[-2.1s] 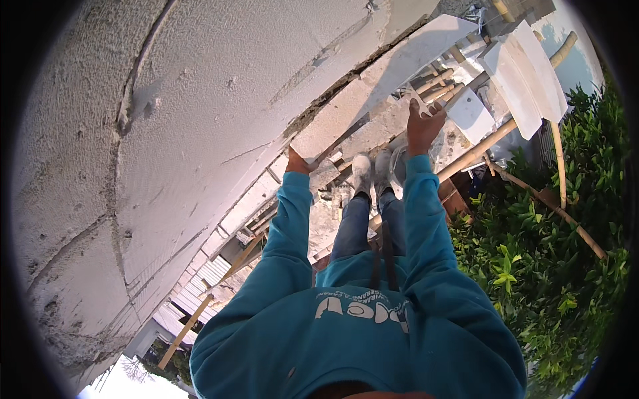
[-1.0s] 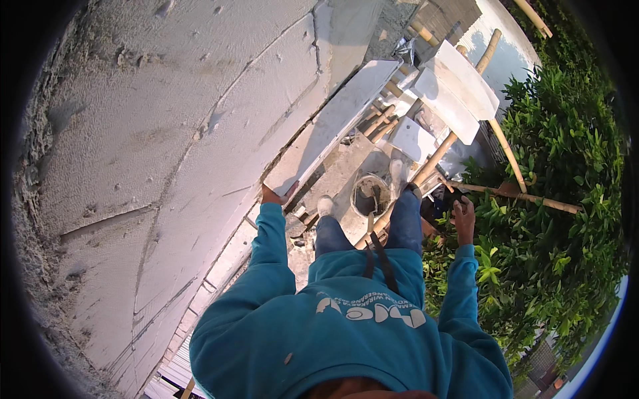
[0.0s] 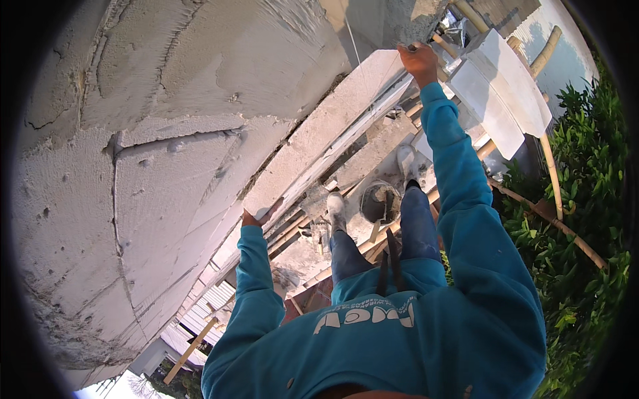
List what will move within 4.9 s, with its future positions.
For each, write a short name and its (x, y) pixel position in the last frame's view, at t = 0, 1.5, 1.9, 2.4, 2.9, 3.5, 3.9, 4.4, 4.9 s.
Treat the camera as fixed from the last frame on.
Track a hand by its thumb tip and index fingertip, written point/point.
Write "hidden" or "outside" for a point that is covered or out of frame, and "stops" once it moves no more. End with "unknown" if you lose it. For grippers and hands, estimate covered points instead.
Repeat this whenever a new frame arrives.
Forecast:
long white concrete block: (327, 132) (357, 97) (361, 90) (354, 86) (351, 87) (349, 87) (310, 81) (277, 52) (306, 88)
left hand: (253, 192)/(265, 186) (313, 172)/(302, 156) (285, 150)/(282, 153) (272, 154)/(278, 150) (256, 158)/(268, 153) (254, 156)/(264, 155) (238, 172)/(242, 171) (260, 175)/(249, 170) (246, 167)/(251, 172)
right hand: (396, 46)/(410, 44) (424, 22)/(440, 21) (424, 28)/(442, 25) (417, 34)/(432, 46) (414, 33)/(422, 44) (413, 33)/(423, 43) (450, 136)/(456, 140) (457, 131)/(460, 127) (461, 122)/(467, 121)

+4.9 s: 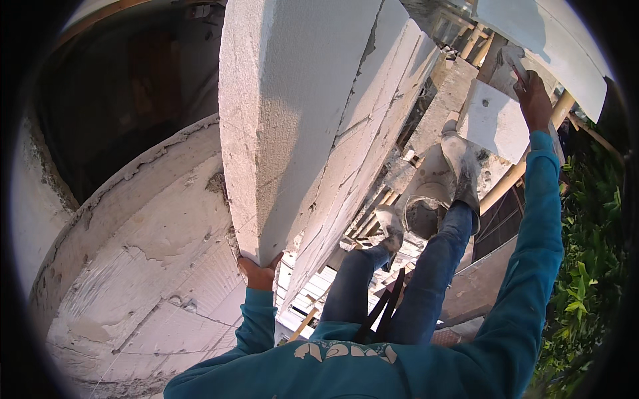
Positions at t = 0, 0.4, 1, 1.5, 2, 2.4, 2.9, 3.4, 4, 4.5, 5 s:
long white concrete block: (280, 115) (306, 102) (323, 104) (307, 136) (302, 141) (311, 141) (315, 137) (309, 147) (307, 133) (300, 134) (267, 176)
claw hammer: (519, 72) (451, 235) (283, 242) (285, 227) (357, 258) (351, 252) (345, 246) (354, 204) (335, 222) (323, 226) (347, 229)
left hand: (239, 246)/(254, 238) (271, 219)/(267, 211) (281, 195)/(299, 190) (277, 203)/(297, 194) (269, 205)/(290, 199) (282, 206)/(295, 196) (290, 219)/(293, 200) (268, 216)/(289, 200) (269, 218)/(288, 199) (268, 218)/(288, 207) (272, 255)/(246, 240)
right hand: (518, 81)/(527, 76) (439, 242)/(437, 231) (301, 272)/(312, 263) (307, 260)/(321, 247) (338, 241)/(336, 240) (343, 244)/(340, 239) (333, 234)/(332, 233) (343, 194)/(344, 188) (326, 219)/(323, 220) (314, 222)/(308, 221) (338, 216)/(337, 221)

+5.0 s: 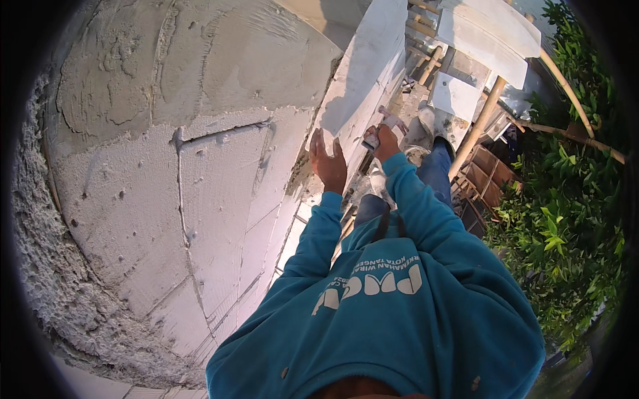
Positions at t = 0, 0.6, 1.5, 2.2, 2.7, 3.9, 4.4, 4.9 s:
long white concrete block: (361, 70) (363, 63) (362, 64) (362, 60) (362, 60) (355, 82) (355, 76) (355, 73)
claw hammer: (383, 133) (387, 115) (372, 126) (369, 123) (375, 126) (390, 141) (375, 131) (375, 123)
left hand: (339, 142)/(317, 131) (345, 121)/(334, 100) (346, 124)/(336, 100) (346, 119)/(335, 97) (346, 117)/(336, 95) (332, 144)/(324, 125) (336, 142)/(327, 123) (332, 145)/(324, 128)
right hand: (377, 124)/(377, 127) (378, 113)/(377, 114) (361, 125)/(360, 126) (362, 123)/(362, 124) (362, 124)/(360, 124) (396, 147)/(393, 147) (369, 132)/(366, 133) (368, 124)/(367, 127)

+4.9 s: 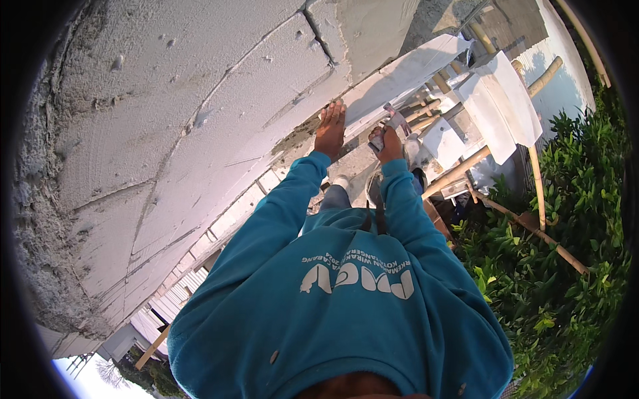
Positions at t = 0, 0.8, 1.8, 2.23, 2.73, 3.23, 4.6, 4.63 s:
long white concrete block: (399, 80) (420, 79) (420, 80) (420, 78) (423, 79) (432, 75) (402, 91) (402, 91)
claw hammer: (389, 128) (388, 125) (392, 107) (399, 109) (402, 111) (453, 101) hidden hidden
left hand: (341, 127)/(344, 108) (343, 122)/(341, 102) (350, 121)/(342, 103) (348, 119)/(341, 101) (346, 117)/(339, 98) (360, 105)/(368, 86) (354, 120)/(362, 103) (353, 121)/(361, 103)
right hand: (383, 125)/(381, 127) (375, 122)/(374, 123) (382, 143)/(388, 137) (393, 138)/(398, 134) (395, 142)/(400, 135) (434, 128)/(440, 122) (395, 285)/(402, 288) (392, 288)/(399, 291)

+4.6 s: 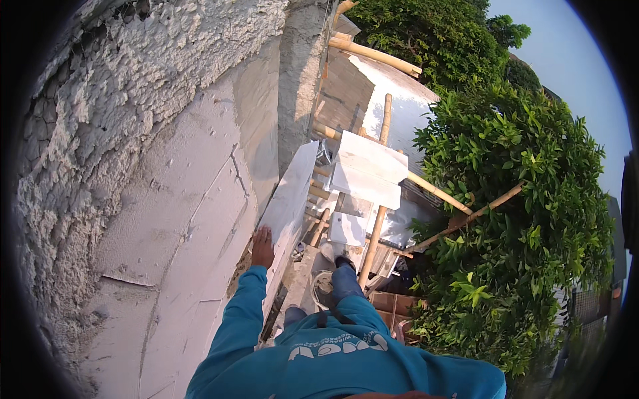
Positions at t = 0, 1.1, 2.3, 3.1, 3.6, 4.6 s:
claw hammer: hidden (383, 340) (342, 256) stops
masonry trowel with wooden handle: hidden (336, 293) (336, 293) (339, 308) (344, 287) (308, 206)
left hand: (270, 246)/(268, 229) (266, 243)/(264, 229) (263, 239)/(244, 223) (258, 241)/(249, 227) (256, 246)/(254, 230) (259, 246)/(259, 231)
right hand: (396, 344)/(405, 341) (380, 358)/(386, 356) (349, 264)/(348, 257) (339, 332)/(344, 329) (342, 320)/(348, 313) (298, 217)/(300, 217)

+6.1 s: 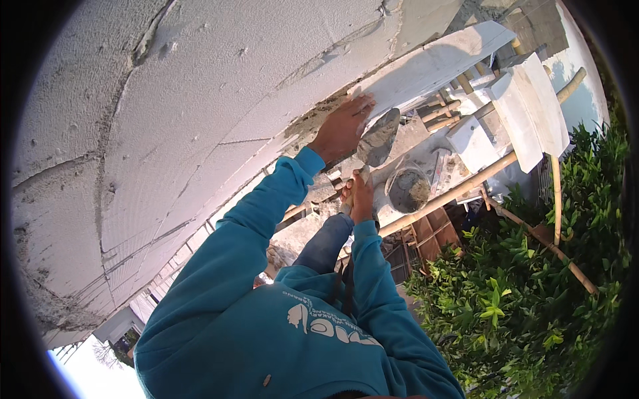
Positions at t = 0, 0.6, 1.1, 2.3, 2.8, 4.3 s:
masonry trowel with wooden handle: (373, 150) (418, 127) (415, 158) (401, 212) (386, 266) (403, 201)
left hand: (365, 123)/(375, 106) (291, 263)/(290, 258) (343, 264)/(342, 258) (219, 237)/(213, 237) (236, 224)/(234, 218) (303, 178)/(301, 156)
right hand: (355, 172)/(355, 173) (402, 156)/(404, 156) (412, 203)/(416, 200) (387, 237)/(395, 236) (369, 283)/(383, 278) (370, 282)/(377, 277)

